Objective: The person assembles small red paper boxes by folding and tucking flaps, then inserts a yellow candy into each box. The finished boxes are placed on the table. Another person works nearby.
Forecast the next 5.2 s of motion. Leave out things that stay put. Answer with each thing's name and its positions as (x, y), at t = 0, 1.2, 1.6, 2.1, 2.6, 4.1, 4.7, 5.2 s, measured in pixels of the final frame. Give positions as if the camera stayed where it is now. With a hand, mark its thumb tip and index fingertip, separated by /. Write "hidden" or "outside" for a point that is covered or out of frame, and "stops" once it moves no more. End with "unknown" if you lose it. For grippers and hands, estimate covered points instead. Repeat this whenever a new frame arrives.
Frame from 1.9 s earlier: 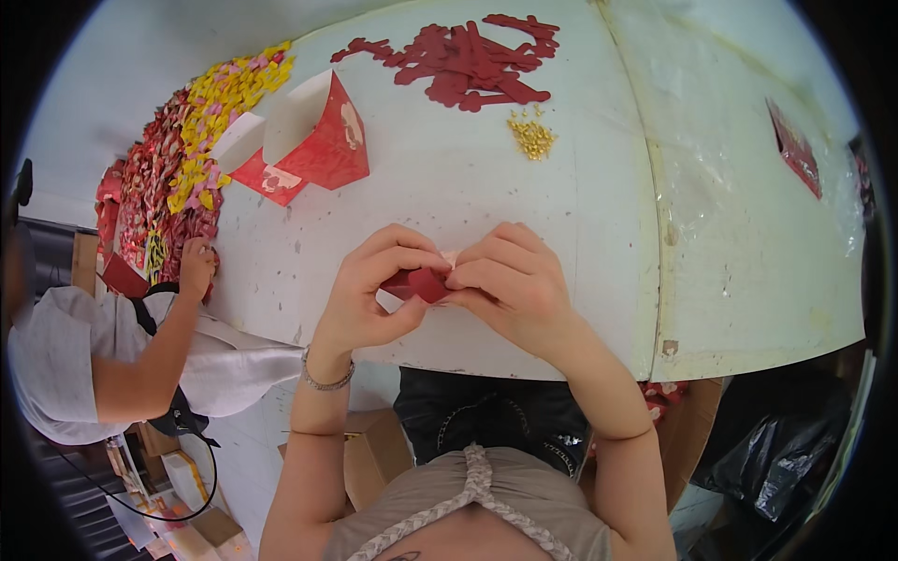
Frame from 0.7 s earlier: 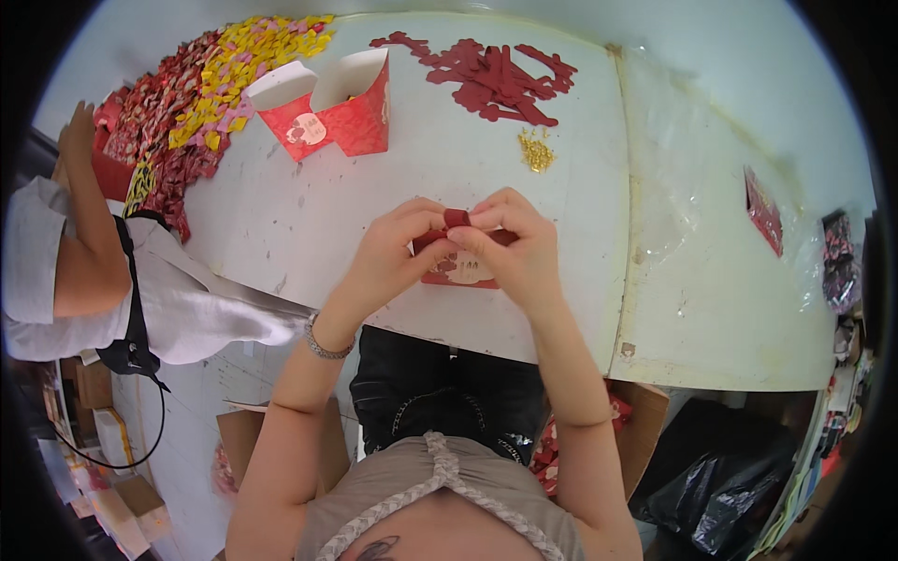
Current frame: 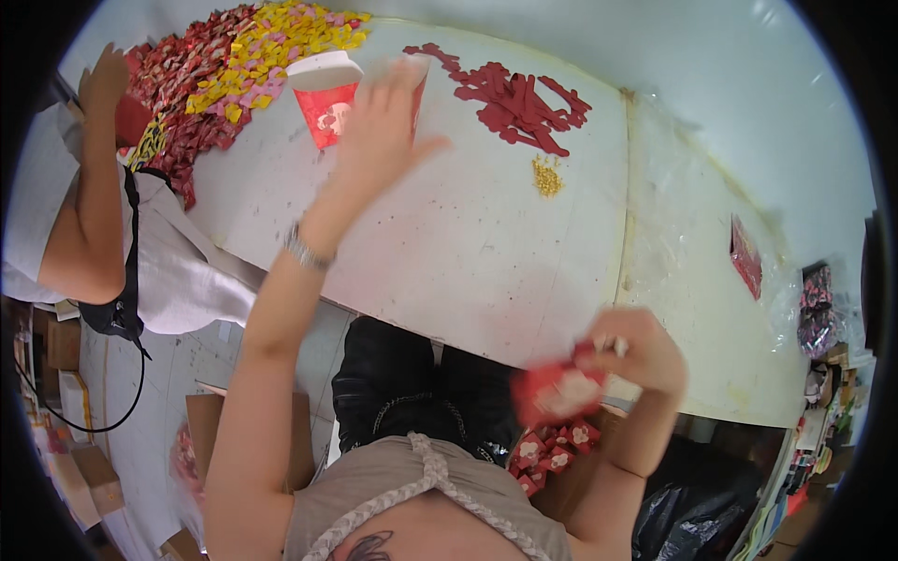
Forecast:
red paper gift box: (403, 95) (492, 271) (487, 267) (478, 291) (476, 311) (485, 252) (469, 245) (480, 246)
left hand: (439, 137)/(424, 81) (474, 235)/(468, 235) (461, 224)/(462, 243) (471, 243)/(473, 222) (474, 242)/(482, 253) (466, 227)/(467, 197) (466, 198)/(464, 193) (480, 196)/(474, 192)
right hand: (582, 363)/(580, 341) (527, 263)/(529, 264) (523, 251)/(520, 258) (499, 256)/(502, 234) (507, 279)/(512, 276) (520, 265)/(526, 247) (536, 120)/(544, 111) (574, 136)/(581, 138)

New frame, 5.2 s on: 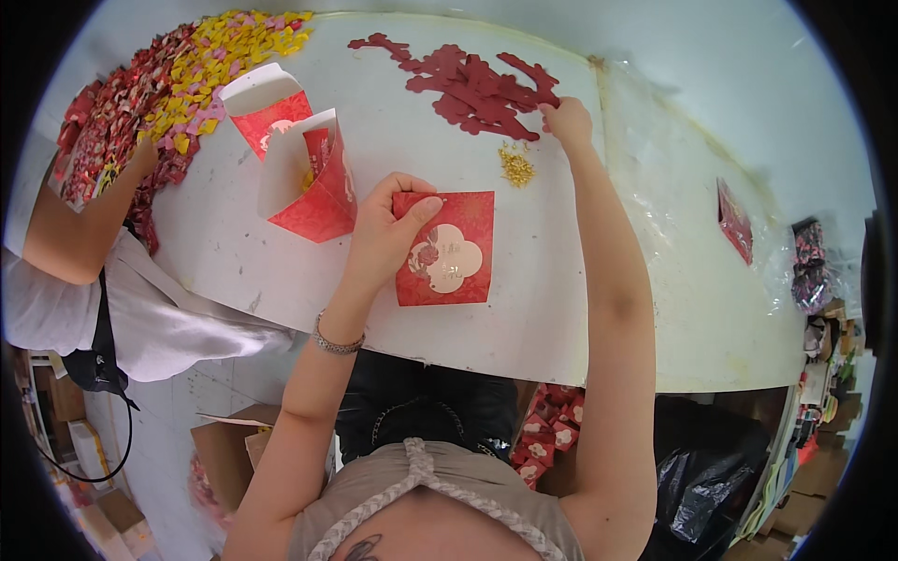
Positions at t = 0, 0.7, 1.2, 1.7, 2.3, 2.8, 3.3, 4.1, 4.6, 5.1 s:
red paper gift box: (446, 248) (453, 250) (456, 279) (439, 286) (439, 289) (431, 296) (429, 299) (426, 312) (443, 314) (444, 308)
dark red handle strap: hidden (601, 100) (450, 167) (431, 275) (430, 249) (450, 288) (438, 318) (437, 363) (456, 265) (427, 289)
dark red handle strap: hidden (560, 125) (491, 162) (408, 214) stops
left hand: (436, 201)/(430, 197) (442, 202)/(436, 196) (437, 216)/(437, 203) (416, 249)/(416, 238) (425, 235)/(427, 225) (431, 256)/(429, 245) (426, 268)/(426, 257) (443, 306)/(438, 294) (426, 256)/(469, 251) (414, 269)/(428, 261)
right hand: (538, 110)/(545, 112) (585, 134)/(579, 133) (462, 216)/(465, 211) (524, 142)/(529, 140) (451, 270)/(450, 257) (455, 284)/(453, 274) (454, 289)/(455, 278) (449, 314)/(458, 300) (447, 309)/(469, 291) (445, 322)/(477, 316)

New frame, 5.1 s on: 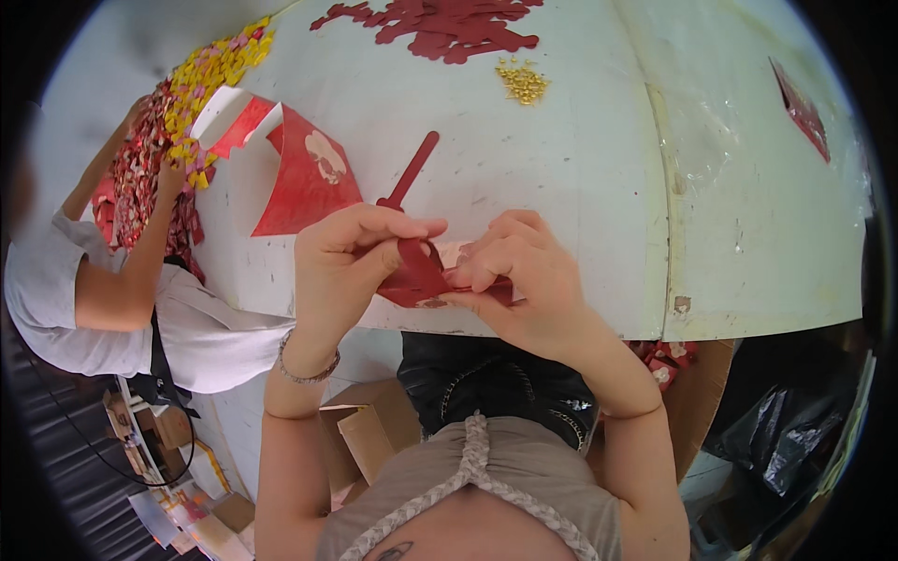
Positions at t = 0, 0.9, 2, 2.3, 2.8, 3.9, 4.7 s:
red paper gift box: (442, 280) (439, 274) (471, 284) (471, 285) (481, 288) hidden hidden
red paper gift box: (299, 175) (299, 175) (299, 175) (299, 175) (299, 175) (437, 235) (471, 264)
dark red handle strap: (418, 262) (413, 309) (475, 270) (480, 269) (489, 273) hidden hidden
left hand: (402, 241)/(412, 228) (407, 302)/(412, 284) (445, 283)/(443, 265) (449, 280)/(438, 265) (465, 276)/(451, 264) (383, 282)/(344, 223) (418, 294)/(410, 269)
right hand: (452, 294)/(481, 283) (443, 284)/(447, 271) (484, 269)/(465, 264) (494, 265)/(475, 259) (498, 266)/(470, 261) (471, 300)/(463, 180) (472, 290)/(518, 260)

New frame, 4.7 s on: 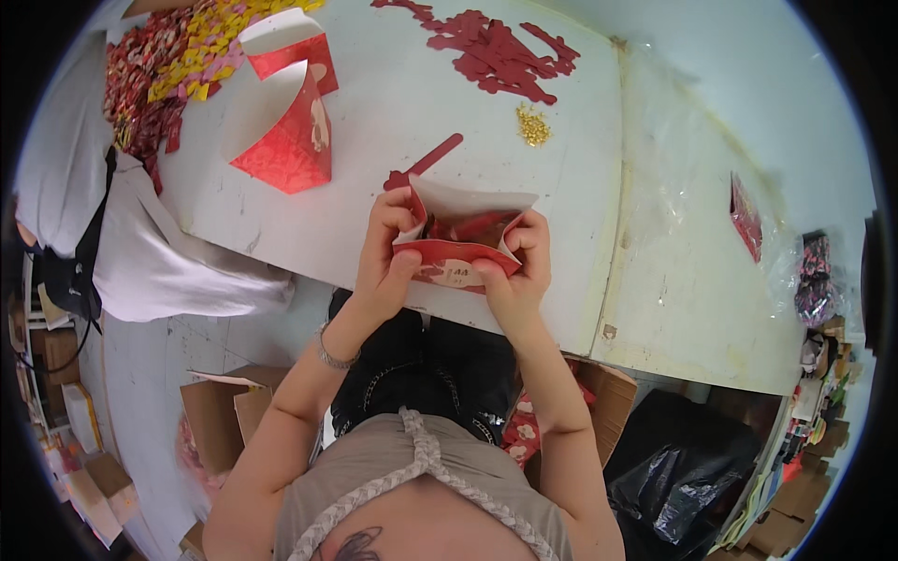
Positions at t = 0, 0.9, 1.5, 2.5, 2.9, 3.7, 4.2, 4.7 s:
red paper gift box: (463, 241) (448, 231) (417, 210) (481, 234) (480, 238) (482, 220) (461, 219) (459, 236)
left hand: (418, 249)/(413, 227) (452, 276)/(422, 233) (381, 217)/(381, 176) (454, 248)/(440, 221) (487, 199)/(484, 192) (473, 170)/(480, 145) (443, 161)/(451, 148) (442, 175)/(450, 173)
right hand: (455, 265)/(503, 250) (502, 257)/(499, 243) (532, 249)/(575, 222) (526, 238)/(523, 233) (535, 209)/(540, 206) (525, 164)/(535, 152) (486, 188)/(491, 162) (492, 194)/(492, 177)

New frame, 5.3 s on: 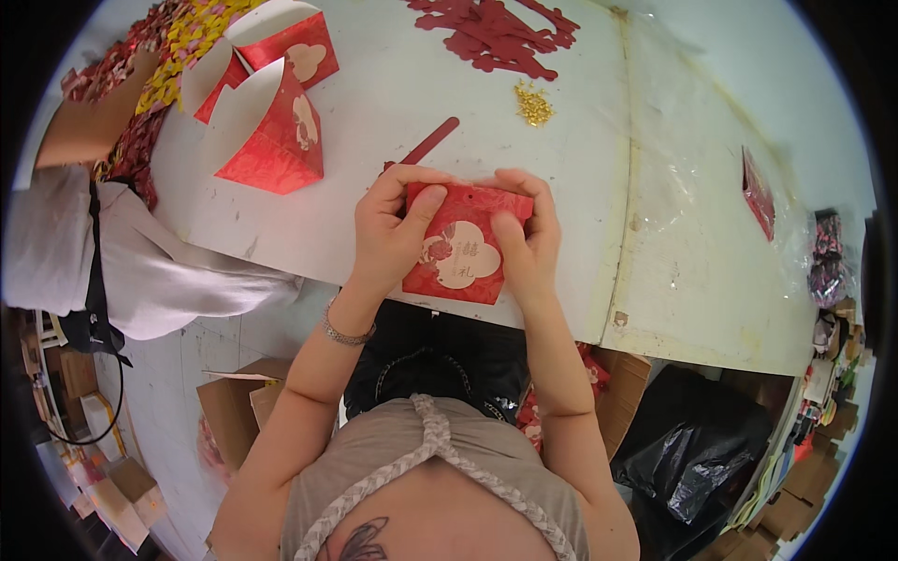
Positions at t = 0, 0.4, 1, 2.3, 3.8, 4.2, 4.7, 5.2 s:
red paper gift box: (460, 244) (399, 199) (315, 252) (438, 209) (448, 248) (434, 245) (441, 233) (435, 227)
dark red handle strap: (427, 144) (427, 144) (420, 141) (395, 117) (470, 152) (433, 193) (405, 222) (403, 233)
left hand: (438, 190)/(443, 179) (443, 284)/(420, 222) (280, 207)/(271, 198) (406, 160)/(401, 156) (425, 212)/(469, 185) (405, 174)/(452, 147) (407, 200)/(423, 190) (403, 233)/(419, 196)
right hand: (495, 199)/(488, 191) (416, 275)/(426, 225) (425, 161)/(416, 155) (550, 81)/(551, 76) (450, 231)/(474, 212) (444, 240)/(466, 224) (442, 244)/(477, 242) (441, 243)/(464, 226)

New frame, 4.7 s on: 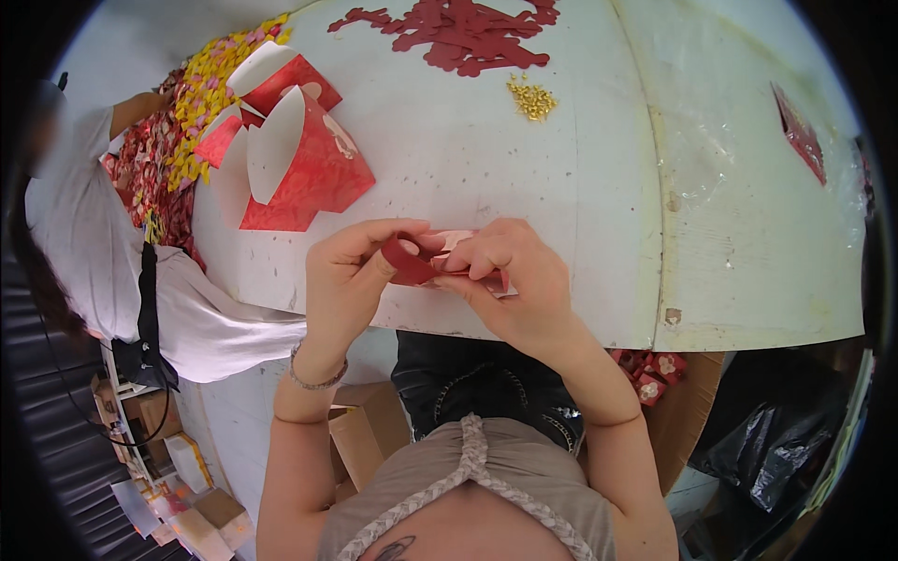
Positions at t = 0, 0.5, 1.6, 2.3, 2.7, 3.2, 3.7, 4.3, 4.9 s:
red paper gift box: (452, 262) (444, 258) (462, 280) (486, 301) (616, 435) hidden hidden hidden hidden
red paper gift box: (312, 157) (312, 157) (312, 157) (312, 157) (410, 180) (457, 238) (476, 265) (451, 260) (479, 255)
dark red handle strap: (408, 261) (407, 273) (440, 252) (497, 279) hidden hidden hidden hidden hidden
left hand: (403, 240)/(419, 225) (408, 272)/(412, 235) (438, 273)/(435, 257) (472, 281)/(463, 230) (396, 226)/(390, 208) (433, 319)/(399, 225) (434, 237)/(438, 231) (391, 208)/(415, 201) (435, 217)/(438, 214)
right hand: (447, 277)/(477, 272) (445, 277)/(460, 258) (459, 280)/(470, 268) (518, 282)/(509, 264) (617, 342)/(624, 272) (474, 276)/(521, 224) (515, 242)/(511, 240) (495, 257)/(488, 210) (499, 231)/(513, 216)

